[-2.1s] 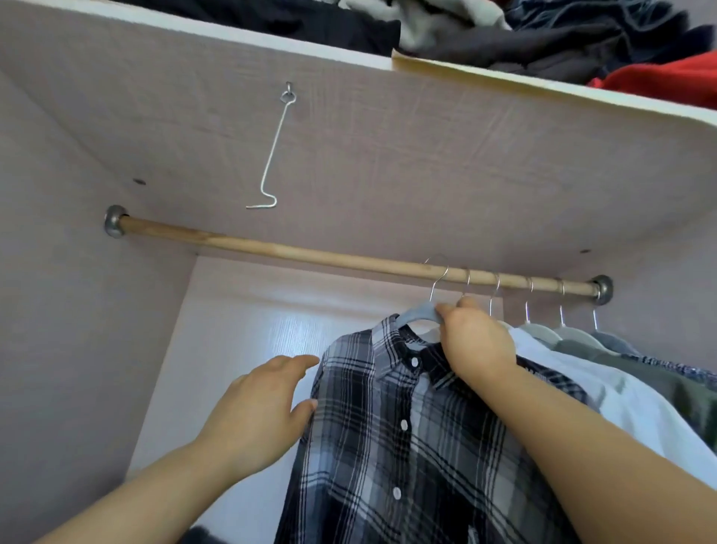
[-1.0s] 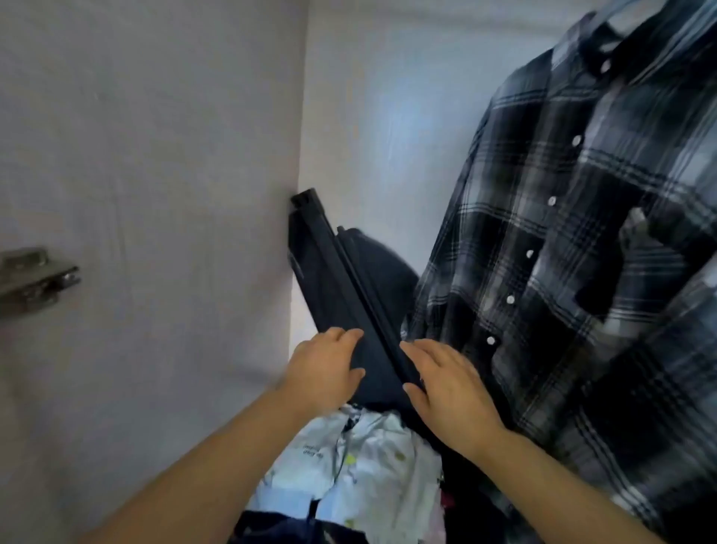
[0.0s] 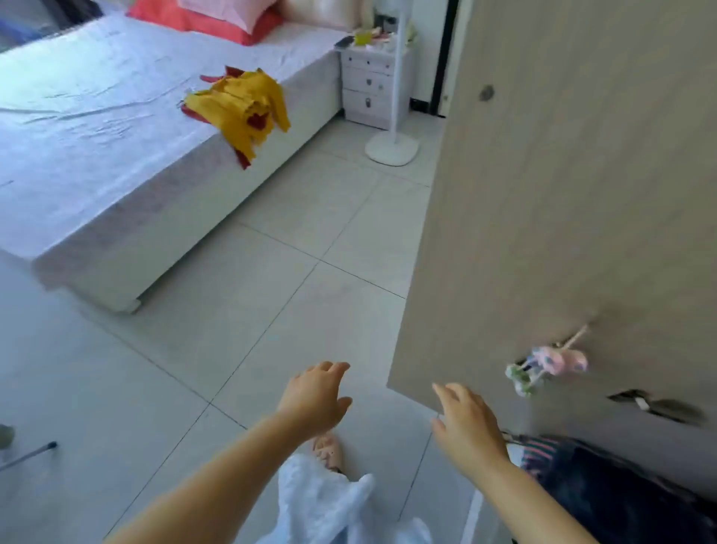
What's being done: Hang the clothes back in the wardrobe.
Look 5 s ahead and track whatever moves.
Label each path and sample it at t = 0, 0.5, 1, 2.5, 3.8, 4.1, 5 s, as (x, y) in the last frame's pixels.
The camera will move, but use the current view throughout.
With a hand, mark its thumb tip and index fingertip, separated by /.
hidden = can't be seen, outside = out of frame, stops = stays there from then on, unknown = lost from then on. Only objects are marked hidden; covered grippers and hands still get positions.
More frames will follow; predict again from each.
yellow cardigan with white top on hanger: (241, 107) (241, 107) (241, 107) (241, 107) (238, 118) (242, 124) (203, 53)
left hand: (352, 389)/(349, 353) (211, 291)/(204, 271) (191, 204)/(185, 194) (192, 51)/(188, 50) (188, 74)/(184, 77) (193, 81)/(188, 83) (158, 13)/(160, 17)
right hand: (431, 407)/(431, 375) (273, 277)/(274, 256) (241, 189)/(239, 178) (222, 46)/(222, 43) (200, 81)/(198, 83) (201, 87)/(200, 89) (172, 8)/(169, 4)

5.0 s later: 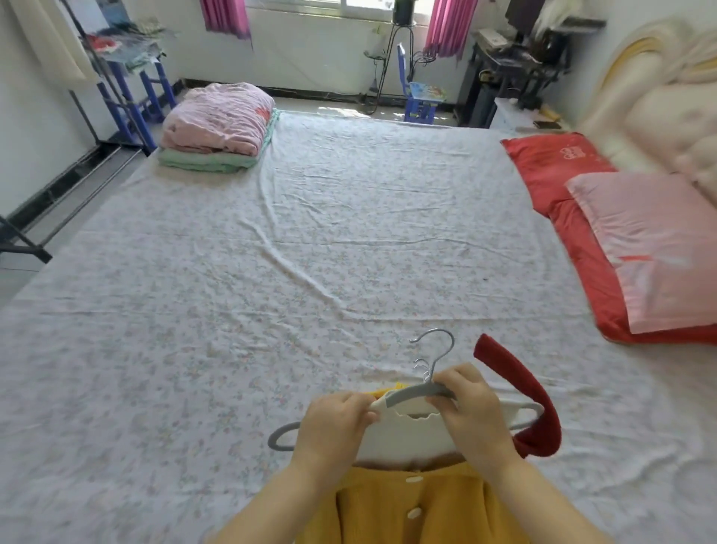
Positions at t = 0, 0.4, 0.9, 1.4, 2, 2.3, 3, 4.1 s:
yellow cardigan with white top on hanger: (412, 488) (426, 517) outside outside hidden hidden hidden hidden
left hand: (374, 400)/(379, 395) (375, 418)/(379, 398) outside unknown
right hand: (431, 397)/(430, 391) (423, 406)/(427, 387) (216, 485)/(174, 462) unknown

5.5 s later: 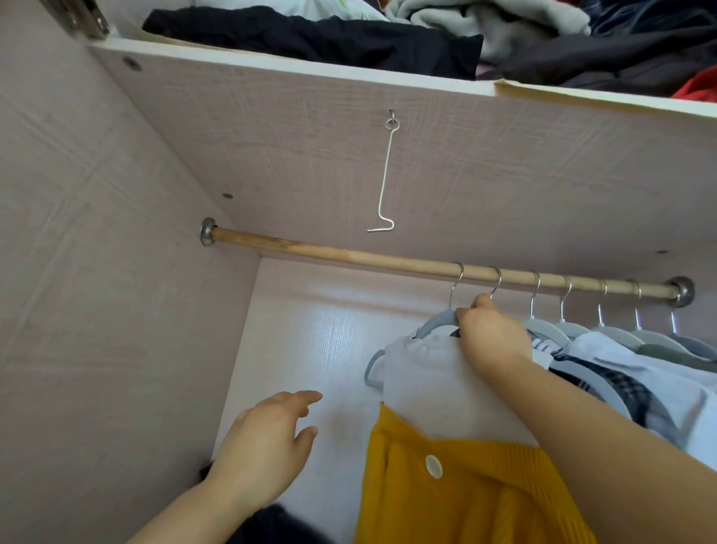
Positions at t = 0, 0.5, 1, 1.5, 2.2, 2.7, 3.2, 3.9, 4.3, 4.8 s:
yellow cardigan with white top on hanger: (459, 471) outside stops
left hand: (317, 409)/(326, 370) (316, 513)/(318, 453) outside unknown
right hand: (486, 337)/(469, 326) (398, 487)/(383, 436) outside unknown

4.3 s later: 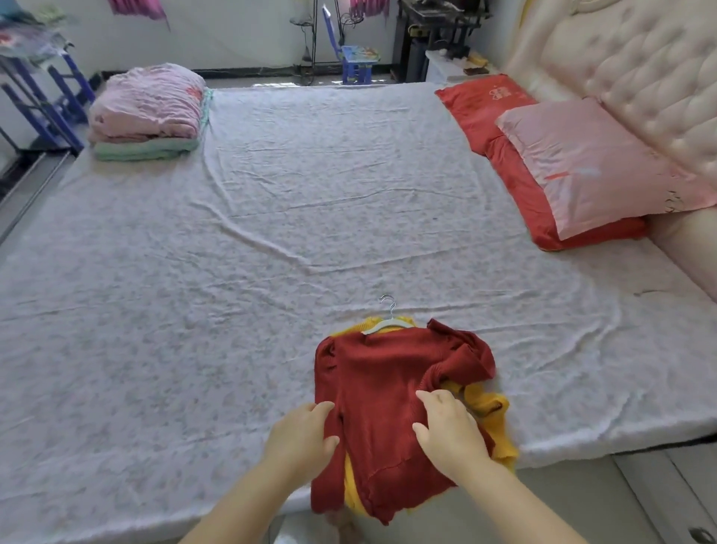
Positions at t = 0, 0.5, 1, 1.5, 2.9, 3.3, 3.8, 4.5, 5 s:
dark red sweater on hanger: (387, 404) (387, 404) (397, 388) (397, 375) hidden hidden hidden hidden hidden
left hand: (340, 428)/(335, 392) (344, 361)/(339, 340) (356, 358)/(348, 339) (348, 339)/(336, 319) unknown
right hand: (410, 414)/(416, 380) (394, 346)/(396, 327) (395, 320)/(396, 314) (395, 311)/(395, 308) unknown

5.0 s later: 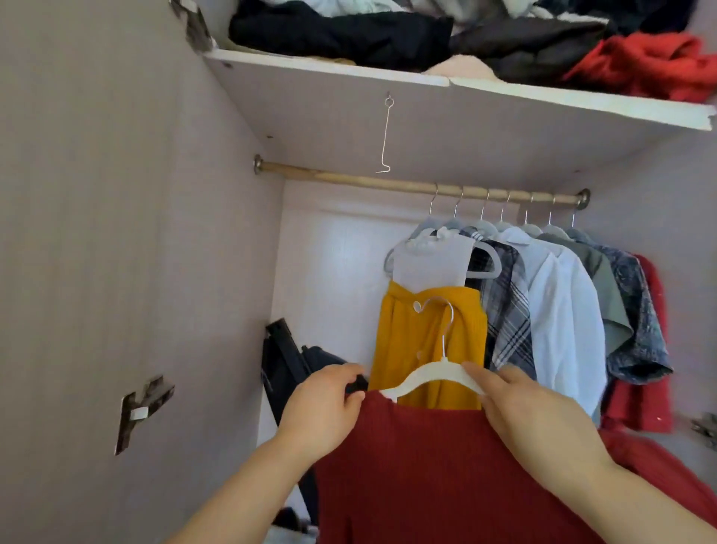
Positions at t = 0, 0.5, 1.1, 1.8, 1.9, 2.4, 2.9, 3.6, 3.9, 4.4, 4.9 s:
dark red sweater on hanger: (437, 477) (400, 293) (401, 270) (399, 297) (399, 297) (399, 297) hidden hidden hidden hidden hidden
left hand: (362, 385)/(369, 355) (350, 267)/(352, 249) (343, 253)/(345, 235) (342, 276)/(340, 255) (338, 294)/(336, 272) (283, 497)/(269, 467) outside unknown
right hand: (478, 391)/(453, 349) (438, 242)/(430, 236) (419, 217)/(411, 211) (384, 256)/(382, 232) (368, 281)/(364, 256) (298, 490)/(287, 460) outside unknown

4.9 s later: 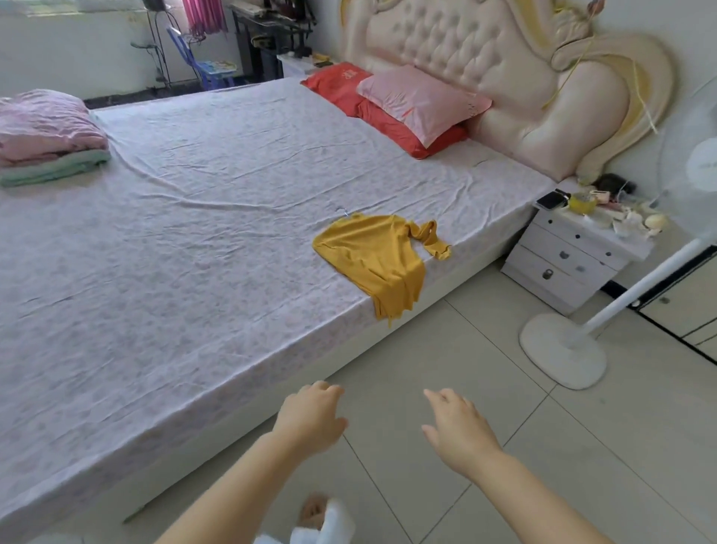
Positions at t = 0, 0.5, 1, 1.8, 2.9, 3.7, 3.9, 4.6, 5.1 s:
yellow ribbed sweater on hanger: (378, 256) (378, 256) (378, 256) (378, 256) (370, 201) (315, 161) (303, 219) hidden hidden
left hand: (346, 413)/(343, 384) (383, 282)/(376, 278) (395, 229)/(386, 229) (352, 207)/(341, 206) (341, 183)/(328, 178) (276, 164)/(258, 163) (252, 241)/(223, 245) unknown
right hand: (422, 416)/(424, 380) (429, 278)/(428, 265) (421, 225)/(417, 219) (364, 204)/(362, 203) (358, 180)/(353, 170) (294, 142)/(261, 120) (271, 186)/(243, 123) unknown

